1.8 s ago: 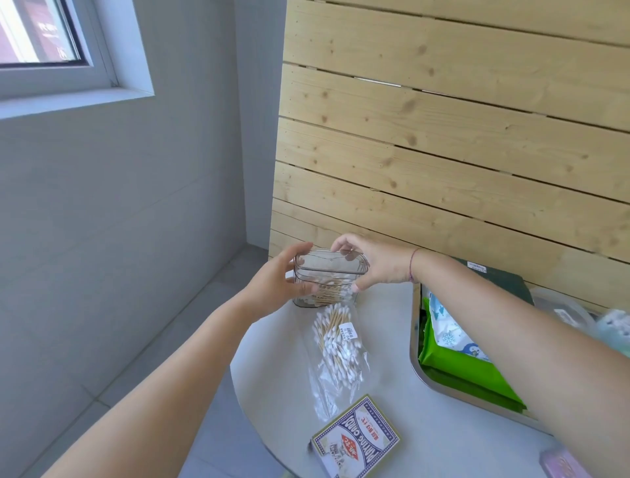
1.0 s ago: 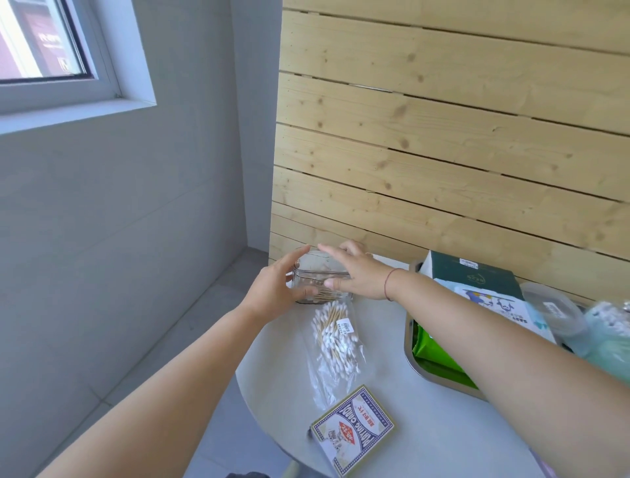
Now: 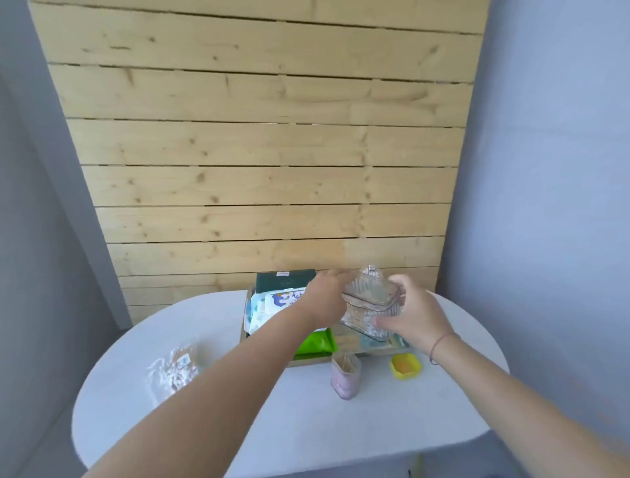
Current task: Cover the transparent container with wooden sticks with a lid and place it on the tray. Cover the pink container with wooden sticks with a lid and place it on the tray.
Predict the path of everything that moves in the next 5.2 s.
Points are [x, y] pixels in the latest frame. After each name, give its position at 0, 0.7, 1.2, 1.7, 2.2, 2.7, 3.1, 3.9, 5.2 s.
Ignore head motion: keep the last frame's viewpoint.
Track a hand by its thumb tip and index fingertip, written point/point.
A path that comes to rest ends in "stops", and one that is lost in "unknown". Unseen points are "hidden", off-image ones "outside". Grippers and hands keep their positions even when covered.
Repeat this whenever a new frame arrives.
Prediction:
transparent container with wooden sticks: [370, 314] [363, 329] stops
transparent lid: [372, 291] [366, 310] [365, 309] [368, 309] [362, 308] stops
pink toothpick container: [345, 376] [345, 376] [345, 376] [345, 376] [345, 376] [348, 370] [350, 383] [352, 384] [394, 335]
yellow lid with pink flower: [405, 366] [405, 366] [405, 366] [405, 366] [408, 364] [393, 369] [358, 367] [356, 367] [398, 317]
left hand: [334, 299]/[355, 272] [329, 315]/[355, 306] [329, 317]/[355, 300] [327, 316]/[353, 295] [376, 396]/[346, 343] [359, 385]/[343, 353] [366, 395]/[354, 357] [367, 393]/[356, 361] [360, 366]/[366, 340]
right hand: [369, 321]/[383, 282] [371, 337]/[381, 297] [369, 335]/[380, 305] [380, 338]/[393, 324] [393, 375]/[418, 344] [389, 383]/[394, 349] [363, 380]/[338, 351] [361, 388]/[337, 353] [387, 342]/[397, 293]

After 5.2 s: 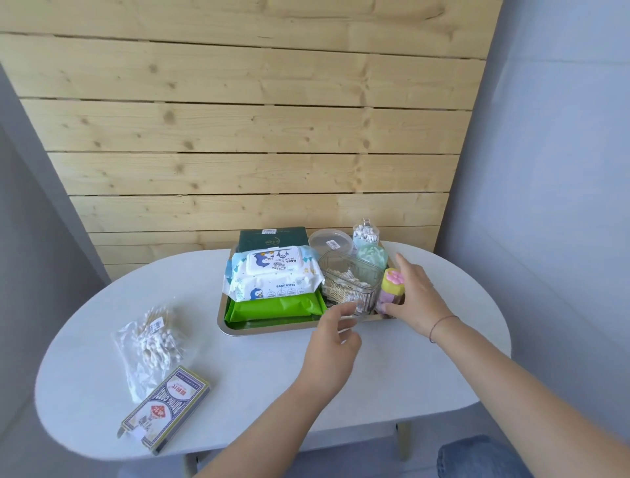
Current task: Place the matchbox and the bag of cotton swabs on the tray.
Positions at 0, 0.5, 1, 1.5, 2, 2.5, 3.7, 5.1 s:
patterned matchbox: [165, 408] [165, 408] [156, 415] [193, 359] [252, 315] stops
clear bag of cotton swabs: [151, 347] [151, 347] [151, 347] [151, 347] [151, 347] [158, 347] [153, 341] [308, 315]
left hand: [349, 333]/[358, 305] [168, 378]/[141, 360] [177, 433]/[147, 414] [194, 379]/[186, 328] [230, 326]/[238, 297] [131, 326]/[131, 313] [141, 314]/[135, 316] [283, 325]/[296, 303]
right hand: [381, 306]/[394, 254] [215, 384]/[220, 342] [164, 400]/[199, 365] [216, 336]/[225, 345] [271, 317]/[276, 305] [189, 345]/[203, 318] [182, 321]/[182, 312] [322, 311]/[316, 295]

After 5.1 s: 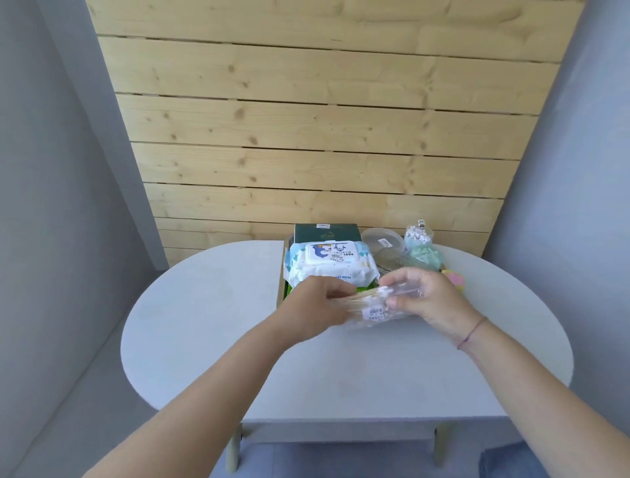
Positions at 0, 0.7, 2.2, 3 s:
transparent container with wooden sticks: [396, 268] [396, 268] [441, 283] [458, 281]
transparent lid: [400, 259] [400, 259] [449, 265] [466, 262]
pink toothpick container: [441, 301] [441, 301] [483, 297] [500, 295]
yellow lid with pink flower: [453, 279] [453, 279] [496, 279] [515, 278]
patterned matchbox: [318, 302] [318, 302] [360, 295] [380, 294]
clear bag of cotton swabs: [370, 306] [381, 303] [418, 298] [437, 298]
metal tray: [366, 283] [366, 283] [407, 284] [427, 282]
left hand: [347, 314]/[358, 294] [356, 327]/[363, 318] [325, 285]/[341, 278] [345, 287]/[361, 276]
right hand: [385, 304]/[381, 288] [405, 319]/[392, 314] [496, 294]/[487, 301] [512, 294]/[507, 301]

